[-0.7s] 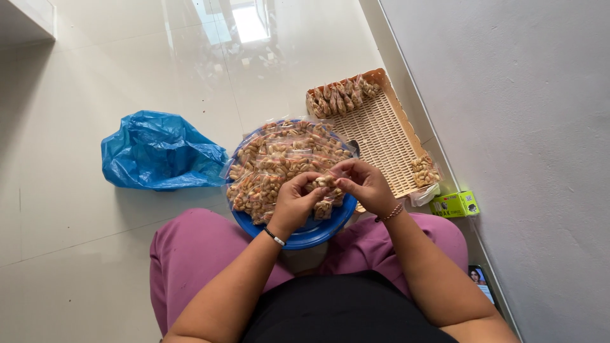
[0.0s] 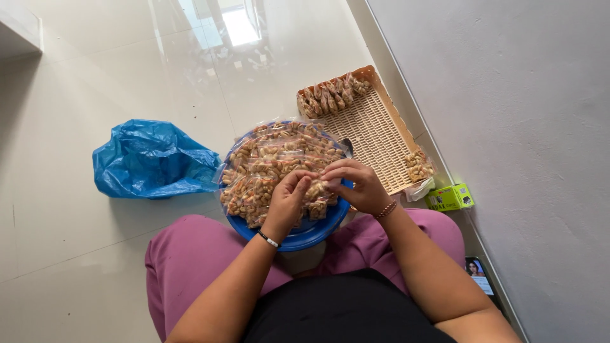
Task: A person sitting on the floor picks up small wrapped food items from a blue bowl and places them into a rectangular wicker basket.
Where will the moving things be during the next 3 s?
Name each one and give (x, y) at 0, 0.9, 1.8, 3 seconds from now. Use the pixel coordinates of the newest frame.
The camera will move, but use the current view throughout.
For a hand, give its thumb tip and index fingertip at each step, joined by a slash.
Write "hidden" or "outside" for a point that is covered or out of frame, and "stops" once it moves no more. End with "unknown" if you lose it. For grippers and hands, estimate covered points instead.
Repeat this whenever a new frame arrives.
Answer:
small clear packet of peanuts: (317, 188) (403, 147) (407, 164) (407, 167)
left hand: (309, 180)/(312, 175) (319, 207)/(316, 194) (307, 203)/(303, 202) (325, 198)/(324, 181)
right hand: (325, 185)/(322, 176) (401, 147)/(407, 145) (415, 159)/(416, 150) (333, 181)/(332, 181)

